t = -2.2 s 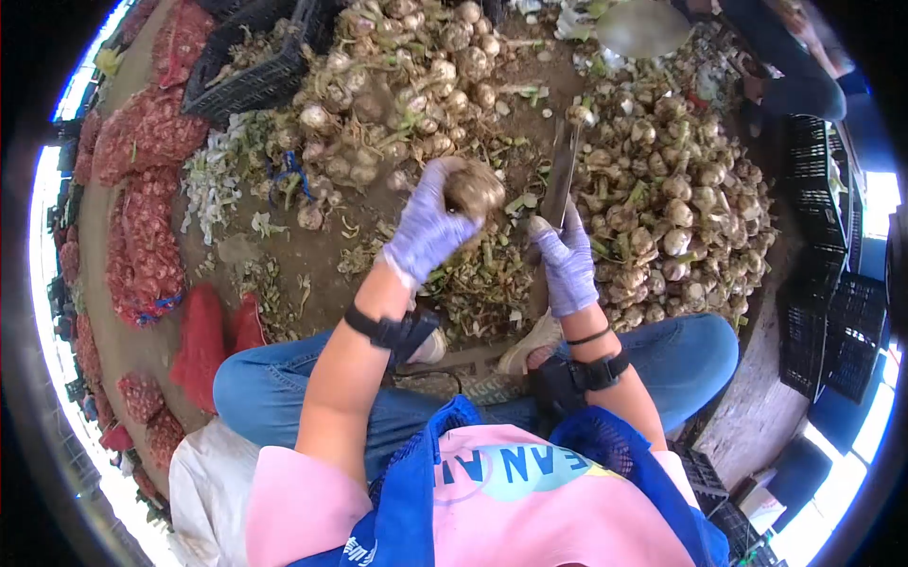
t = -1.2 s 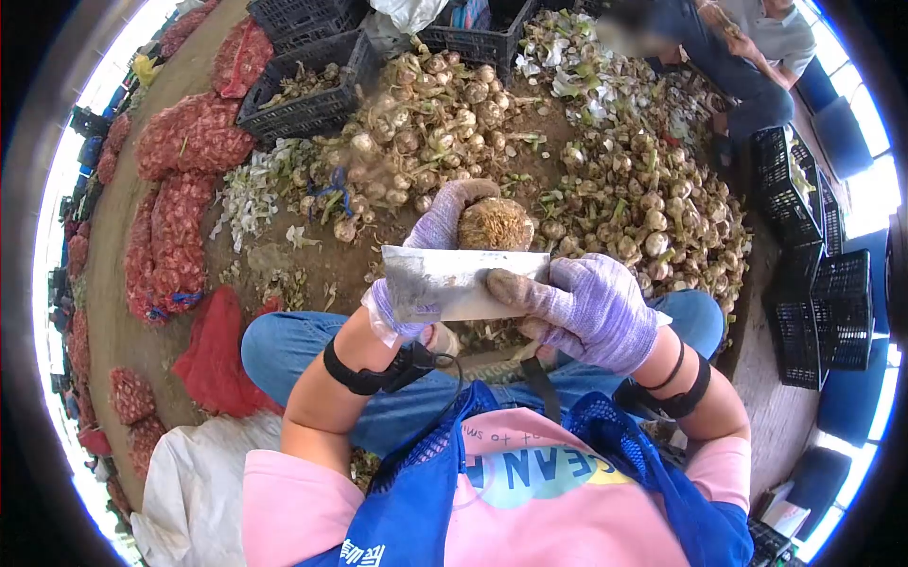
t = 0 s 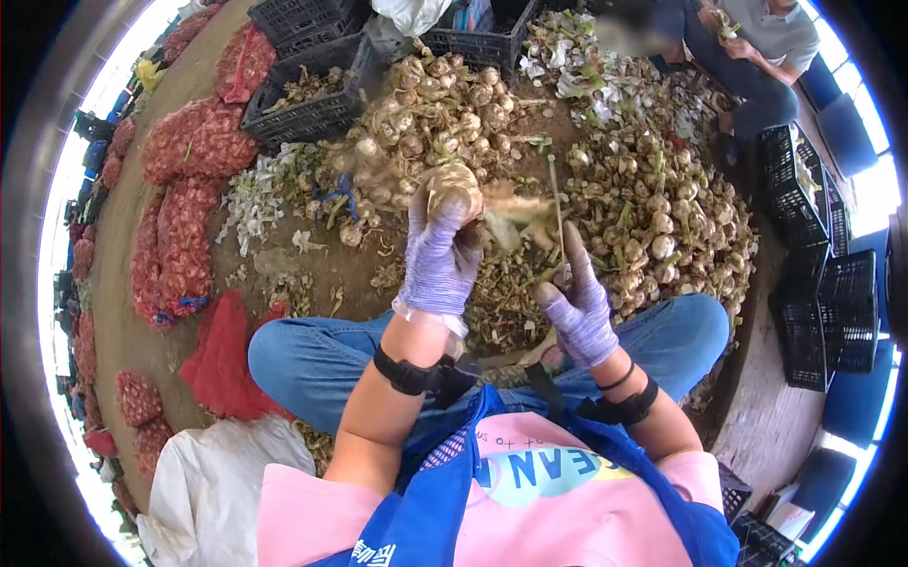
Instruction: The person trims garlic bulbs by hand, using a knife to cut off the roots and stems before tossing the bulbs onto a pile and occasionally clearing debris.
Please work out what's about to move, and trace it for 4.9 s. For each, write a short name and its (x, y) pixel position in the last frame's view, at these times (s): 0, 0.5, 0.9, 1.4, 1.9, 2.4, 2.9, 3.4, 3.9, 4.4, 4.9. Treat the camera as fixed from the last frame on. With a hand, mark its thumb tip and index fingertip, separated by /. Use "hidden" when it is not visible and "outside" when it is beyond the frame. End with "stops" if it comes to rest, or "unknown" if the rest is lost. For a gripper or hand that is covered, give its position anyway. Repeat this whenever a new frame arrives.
steel cleaver knife: (556, 206) (588, 161) (560, 174) (470, 250) (541, 240) (517, 240) (526, 270) (536, 252) (497, 233) (484, 295) (580, 216)
garlic bulb with thick green stalk: (454, 194) (500, 260) (446, 235) (473, 274) (461, 252) (451, 247) (622, 166) hidden hidden hidden hidden
tan garlic bulb: hidden hidden hidden hidden hidden hidden hidden (473, 253) (500, 210) (511, 251) (497, 269)
left hand: (453, 198)/(444, 174) (474, 226)/(506, 238) (409, 208)/(460, 219) (437, 241)/(480, 245) (421, 216)/(480, 232) (466, 246)/(429, 212) (502, 185)/(508, 163) (477, 236)/(476, 215) (519, 250)/(508, 193) (538, 309)/(512, 221) (520, 306)/(507, 247)
right hand: (543, 286)/(565, 231) (545, 238)/(590, 170) (567, 256)/(585, 192) (518, 303)/(501, 243) (564, 309)/(547, 253) (532, 288)/(525, 245) (539, 293)/(535, 283) (540, 278)/(541, 266) (536, 279)/(521, 227) (532, 341)/(512, 283) (604, 270)/(601, 231)

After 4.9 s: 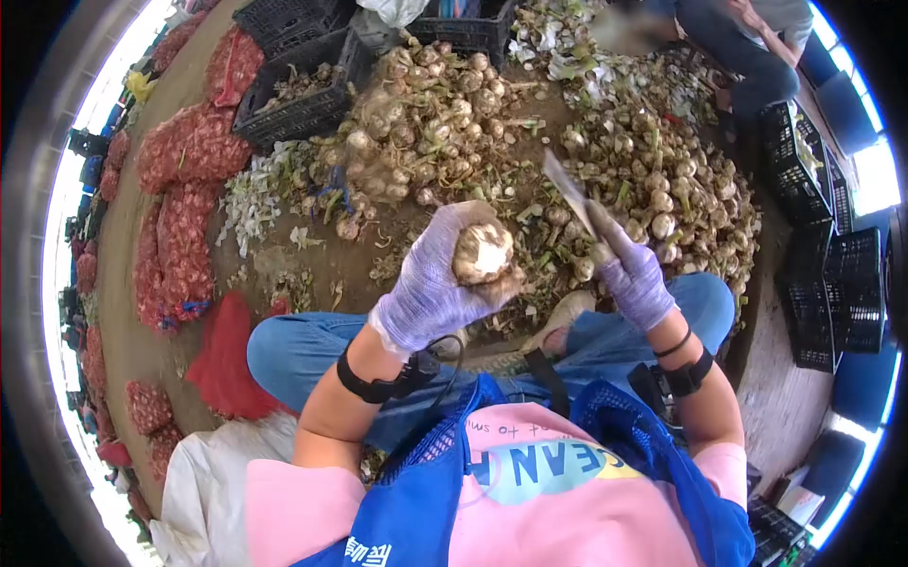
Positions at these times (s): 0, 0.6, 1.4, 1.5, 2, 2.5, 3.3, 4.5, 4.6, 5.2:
steel cleaver knife: (570, 194) (544, 272) (562, 232) (558, 225) (580, 184) (465, 278) (578, 201) (540, 246) (527, 233) (528, 217)
tan garlic bulb: (482, 252) (456, 257) hidden hidden hidden hidden hidden hidden hidden hidden
large garlic bulb: hidden hidden hidden hidden (480, 175) (484, 219) (490, 254) hidden hidden hidden
left hand: (509, 289)/(490, 228) (479, 267)/(451, 270) (476, 258)/(467, 224) (460, 257)/(449, 219) (503, 211)/(472, 145) (519, 291)/(490, 179) (522, 306)/(493, 217) (441, 235)/(433, 214) (430, 256)/(434, 234) (476, 245)/(477, 208)
right hand: (598, 250)/(593, 209) (562, 285)/(545, 269) (572, 254)/(566, 246) (571, 251)/(562, 246) (589, 242)/(589, 199) (536, 324)/(504, 263) (604, 254)/(601, 212) (549, 250)/(543, 248) (547, 247)/(541, 245) (553, 253)/(549, 229)

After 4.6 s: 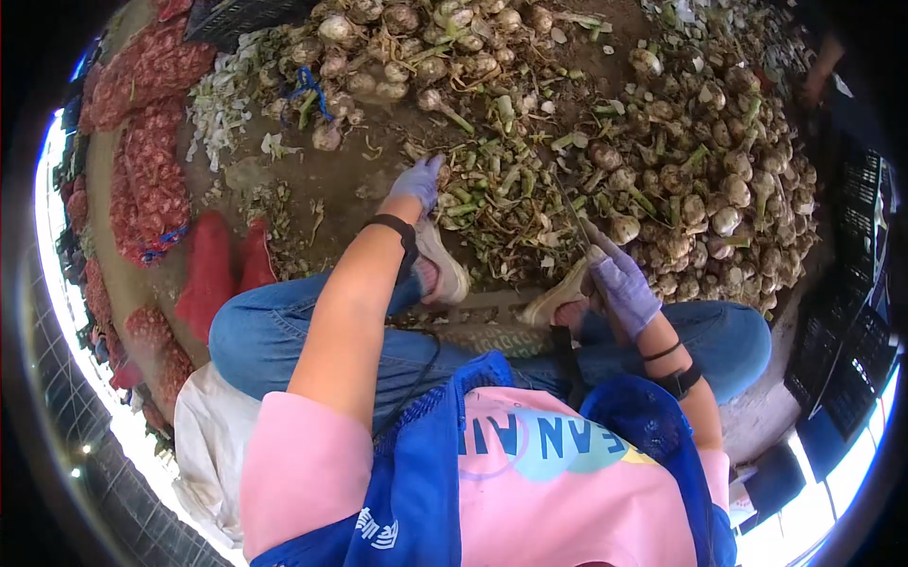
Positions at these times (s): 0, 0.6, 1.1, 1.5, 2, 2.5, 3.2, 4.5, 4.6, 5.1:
steel cleaver knife: (570, 210) (589, 244) (594, 376) (485, 500) (641, 312) (574, 438) (688, 217) (741, 155) (739, 151) (728, 141)
brown garlic bulb: hidden (503, 211) (543, 388) (544, 449) (514, 463) (513, 408) (826, 328) hidden hidden hidden
left hand: (431, 185)/(439, 153) (495, 245)/(505, 173) (555, 449)/(572, 312) (549, 497)/(575, 402) (533, 470)/(551, 443) (513, 438)/(526, 428) (695, 248)/(708, 178) (608, 89)/(602, 55) (593, 104)/(582, 71) (429, 139)/(427, 114)
right hand: (596, 250)/(585, 225) (609, 318)/(613, 257) (609, 443)/(637, 388) (551, 513)/(538, 507) (649, 382)/(665, 342) (618, 507)/(615, 417) (703, 257)/(670, 253) (770, 204)/(716, 212) (768, 199)/(713, 208) (758, 190)/(711, 222)

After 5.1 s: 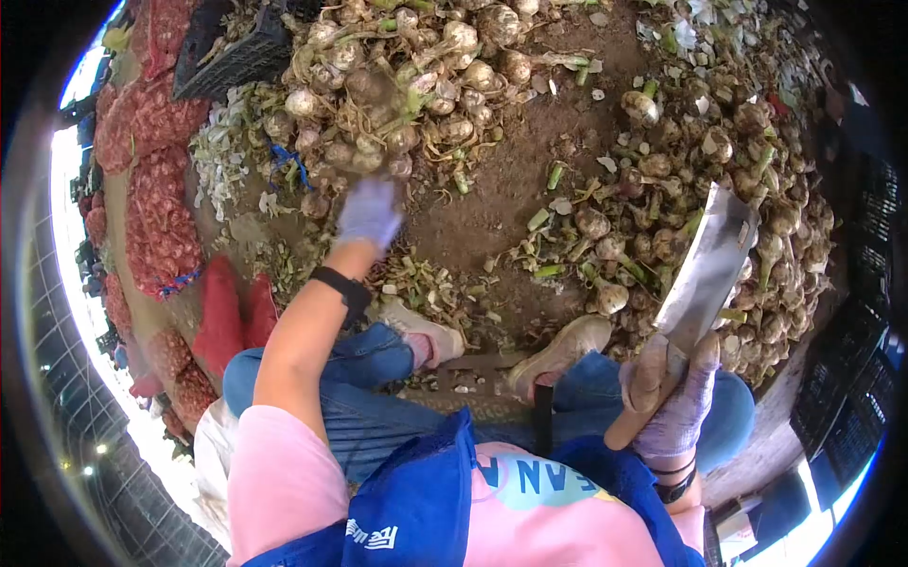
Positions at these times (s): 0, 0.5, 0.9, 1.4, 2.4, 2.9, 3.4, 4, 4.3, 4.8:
steel cleaver knife: (708, 266) (733, 288) (724, 320) (687, 232) hidden (644, 131) (577, 180) (482, 161) (507, 139) (523, 143)
dirty garlic bulb: hidden hidden hidden hidden hidden hidden hidden (463, 181) (490, 210) (493, 226)
left hand: (402, 220)/(399, 194) (460, 171)/(485, 128) (446, 174)/(453, 149) (483, 87)/(472, 36) unknown
right hand: (731, 335)/(660, 372) (744, 357)/(676, 375) (730, 398)/(642, 427) (705, 313)/(637, 324) unknown

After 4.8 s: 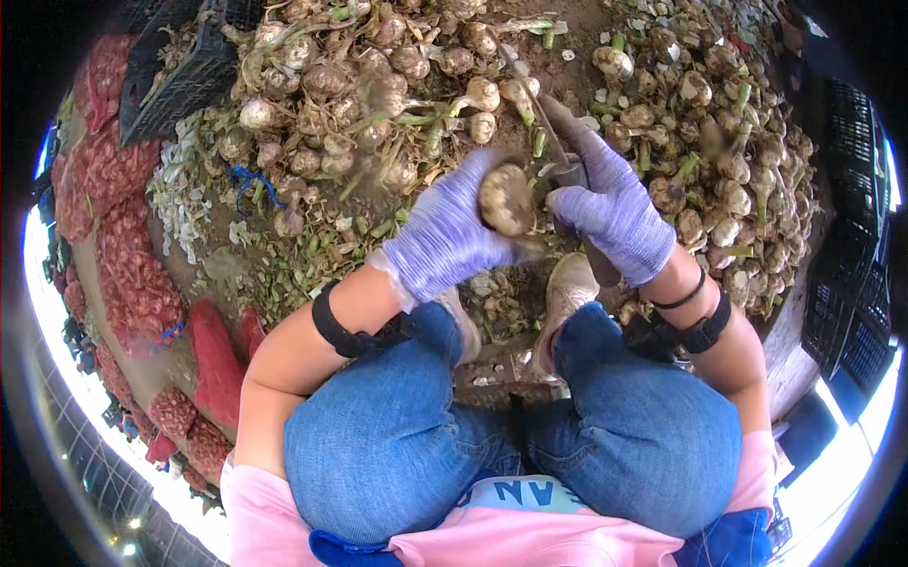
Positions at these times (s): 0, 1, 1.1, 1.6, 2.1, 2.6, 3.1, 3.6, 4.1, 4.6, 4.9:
steel cleaver knife: (532, 102) (437, 240) (436, 243) (460, 242) (525, 159) (464, 220) (493, 206) (535, 167) (579, 201) (575, 187) (547, 149)
dirty garlic bulb: (506, 200) (476, 181) (479, 181) (481, 198) (473, 188) (484, 161) (486, 171) (466, 229) hidden hidden hidden
pale garlic bulb with green stem: (482, 94) (482, 94) (482, 94) (482, 94) (482, 94) (482, 94) (482, 94) (482, 94) (482, 94) (488, 94) (485, 116)
left hand: (535, 258)/(511, 154) (513, 240)/(497, 151) (512, 239)/(497, 155) (512, 249)/(488, 172) (504, 234)/(475, 147) (528, 234)/(488, 125) (515, 224)/(479, 145) (505, 256)/(493, 225) (446, 193)/(427, 176) (501, 108)/(480, 70) (506, 150)/(494, 85)
right hand: (546, 199)/(541, 113) (527, 276)/(476, 217) (527, 281)/(481, 223) (543, 257)/(508, 197) (577, 231)/(563, 166) (538, 269)/(500, 204) (549, 241)/(528, 183) (592, 226)/(569, 169) (593, 231)/(583, 203) (593, 216)/(584, 187) (590, 213)/(582, 157)

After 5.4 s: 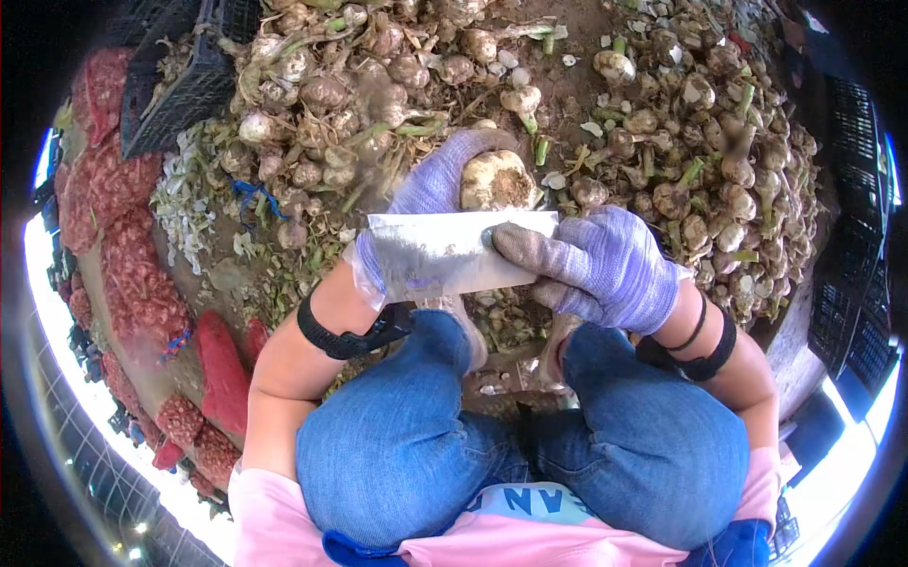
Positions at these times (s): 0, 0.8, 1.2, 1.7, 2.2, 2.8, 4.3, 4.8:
steel cleaver knife: (460, 254) (552, 160) (543, 188) (582, 208) (525, 208) (486, 257) (600, 151) (468, 240)
pale garlic bulb with green stem: (498, 184) (500, 237) (476, 241) (772, 304) hidden hidden hidden hidden
small pale garlic bulb: (484, 128) (484, 128) (484, 128) (493, 146) (502, 165) (513, 203) hidden hidden
garlic bulb with short stem: (521, 101) (521, 101) (521, 101) (521, 101) (521, 101) (521, 101) (509, 101) (482, 187)
left hand: (533, 268)/(519, 152) (517, 285)/(520, 204) (494, 257)/(484, 228) (516, 137)/(517, 88) (513, 205)/(515, 139) (534, 270)/(525, 183) (524, 124)/(507, 78) (504, 248)/(495, 144)
right hand: (539, 289)/(493, 234) (603, 230)/(585, 178) (594, 243)/(565, 210) (595, 236)/(583, 210) (574, 263)/(558, 198) (560, 277)/(533, 221) (618, 222)/(621, 166) (543, 285)/(501, 219)

